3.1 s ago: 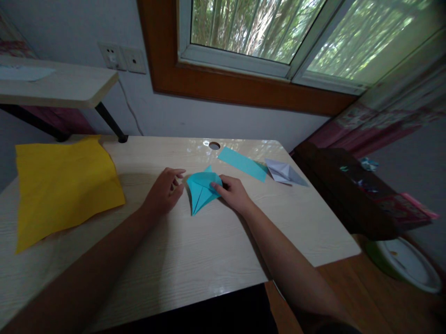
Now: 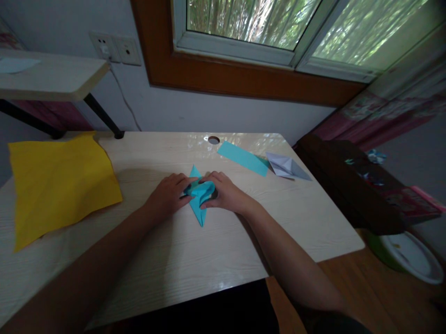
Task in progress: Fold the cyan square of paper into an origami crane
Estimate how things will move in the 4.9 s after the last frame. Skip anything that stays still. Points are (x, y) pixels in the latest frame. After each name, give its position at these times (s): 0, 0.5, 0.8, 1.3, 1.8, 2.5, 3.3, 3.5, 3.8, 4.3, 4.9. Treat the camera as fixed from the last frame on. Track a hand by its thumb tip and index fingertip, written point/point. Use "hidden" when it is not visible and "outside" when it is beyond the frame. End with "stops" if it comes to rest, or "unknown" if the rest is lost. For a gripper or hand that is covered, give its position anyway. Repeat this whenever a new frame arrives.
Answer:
left hand: (192, 196)/(198, 182) (192, 193)/(196, 180) (189, 191)/(191, 180) (190, 192)/(188, 189) (188, 187)/(189, 178) (192, 196)/(185, 190) (186, 187)/(186, 182) (185, 186)/(180, 184) (182, 189)/(178, 186) (179, 185)/(170, 185) (184, 185)/(182, 177)
right hand: (202, 210)/(201, 186) (206, 194)/(206, 188) (207, 191)/(212, 183) (207, 192)/(208, 188) (206, 193)/(209, 185) (202, 201)/(202, 193) (199, 208)/(194, 196) (202, 205)/(196, 194) (204, 202)/(198, 185) (202, 203)/(200, 194) (203, 203)/(201, 195)

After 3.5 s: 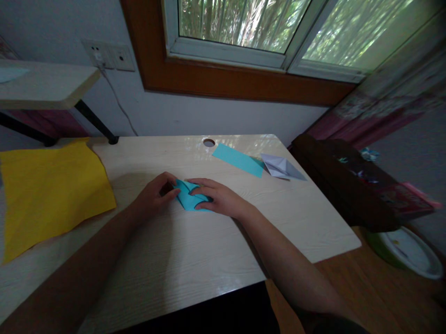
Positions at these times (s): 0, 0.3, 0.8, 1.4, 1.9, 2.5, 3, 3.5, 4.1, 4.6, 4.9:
left hand: (179, 191)/(175, 188) (177, 193)/(173, 190) (174, 189)/(165, 190) (179, 189)/(177, 181) (178, 187)/(175, 173) (172, 184)/(174, 184) (169, 179)/(174, 182) (174, 177)/(174, 182) (177, 180)/(175, 183) (178, 182)/(175, 182) (173, 182)/(170, 182)
right hand: (197, 209)/(191, 198) (199, 205)/(193, 189) (198, 207)/(195, 198) (199, 207)/(196, 199) (196, 212)/(195, 201) (195, 214)/(193, 201) (195, 214)/(194, 202) (195, 214)/(193, 201) (195, 215)/(193, 202) (197, 213)/(195, 202) (201, 201)/(196, 197)

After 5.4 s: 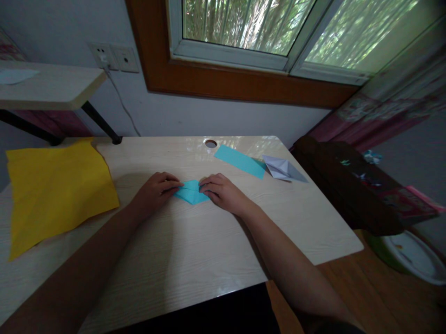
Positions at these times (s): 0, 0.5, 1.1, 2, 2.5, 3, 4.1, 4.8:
folded cyan origami paper: (192, 192) (193, 192) (192, 192) (188, 193) (190, 193) (191, 189) (191, 201) (191, 205)
left hand: (177, 189)/(184, 186) (183, 199)/(193, 195) (181, 196)/(188, 191) (180, 193)/(185, 186) (180, 191)/(184, 187) (173, 185)/(179, 180) (189, 189)/(186, 194) (173, 176)/(184, 180)
right hand: (207, 193)/(200, 194) (206, 194)/(200, 195) (200, 201)/(195, 195) (202, 191)/(196, 189) (196, 205)/(193, 182) (202, 190)/(206, 194) (191, 205)/(195, 202) (191, 209)/(192, 204)

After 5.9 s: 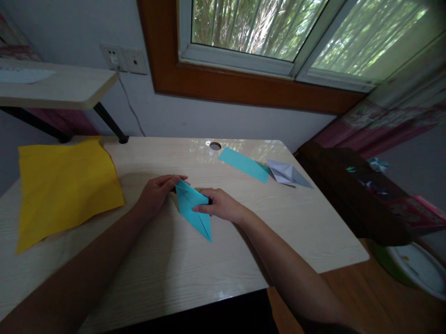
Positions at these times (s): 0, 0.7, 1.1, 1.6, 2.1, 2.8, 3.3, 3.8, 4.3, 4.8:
folded cyan origami paper: (194, 208) (198, 199) (203, 191) (198, 185) (207, 176) (193, 180) (188, 178) (190, 180) (194, 190) (195, 194)
left hand: (180, 178)/(185, 178) (188, 183)/(191, 187) (192, 194)/(191, 193) (189, 189)/(187, 186) (189, 187)/(186, 182) (195, 200)/(197, 191) (193, 193)/(193, 192) (186, 183)/(188, 180) (188, 191)/(187, 169) (191, 193)/(189, 180)
right hand: (194, 211)/(196, 208) (199, 192)/(198, 193) (203, 188)/(205, 184) (209, 180)/(208, 185) (219, 175)/(217, 179) (197, 202)/(196, 204) (195, 203)/(191, 203) (215, 185)/(211, 182) (204, 190)/(204, 186) (200, 194)/(205, 188)

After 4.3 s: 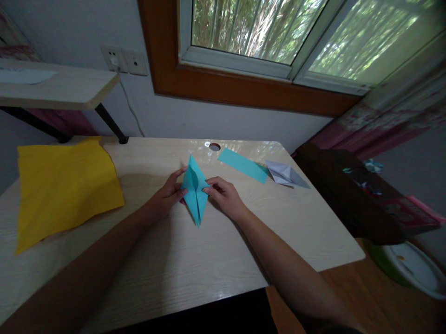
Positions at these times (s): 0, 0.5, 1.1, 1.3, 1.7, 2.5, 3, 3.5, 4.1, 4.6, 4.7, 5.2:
folded cyan origami paper: (194, 190) (195, 194) (196, 202) (195, 200) (190, 199) (192, 207) (195, 207) (192, 204) (192, 210) (194, 206) (195, 206) (197, 197)
left hand: (189, 191)/(187, 170) (191, 193)/(189, 181) (194, 201)/(189, 170) (193, 194)/(189, 168) (188, 185)/(193, 176) (191, 191)/(194, 176) (194, 195)/(193, 176) (191, 191)/(188, 170) (192, 192)/(184, 167) (189, 189)/(186, 177) (189, 188)/(185, 178) (186, 186)/(178, 176)
right hand: (204, 190)/(204, 186) (200, 194)/(205, 188) (201, 192)/(203, 191) (202, 190)/(205, 189) (203, 187)/(203, 196) (203, 190)/(203, 189) (201, 193)/(208, 189) (195, 205)/(201, 192) (199, 212)/(194, 205) (191, 214)/(197, 200) (192, 213)/(197, 201) (196, 202)/(199, 201)

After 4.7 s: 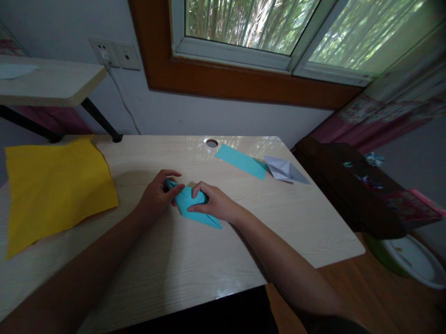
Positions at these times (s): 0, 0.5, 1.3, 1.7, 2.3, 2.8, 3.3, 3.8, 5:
folded cyan origami paper: (191, 205) (193, 196) (190, 199) (191, 198) (204, 197) (200, 196) (199, 196) (198, 193) (201, 195)
left hand: (185, 186)/(180, 176) (181, 185)/(174, 174) (176, 179)/(181, 180) (171, 173)/(176, 173) (182, 188)/(181, 182) (181, 193)/(182, 191) (180, 195)/(186, 194) (178, 193)/(184, 195) (185, 198)/(196, 194)
right hand: (188, 212)/(193, 199) (193, 200)/(196, 199) (191, 203)/(191, 203) (192, 201)/(193, 200) (206, 199)/(202, 190) (205, 196)/(194, 192) (193, 203)/(188, 195) (199, 199)/(191, 194) (203, 193)/(192, 187)

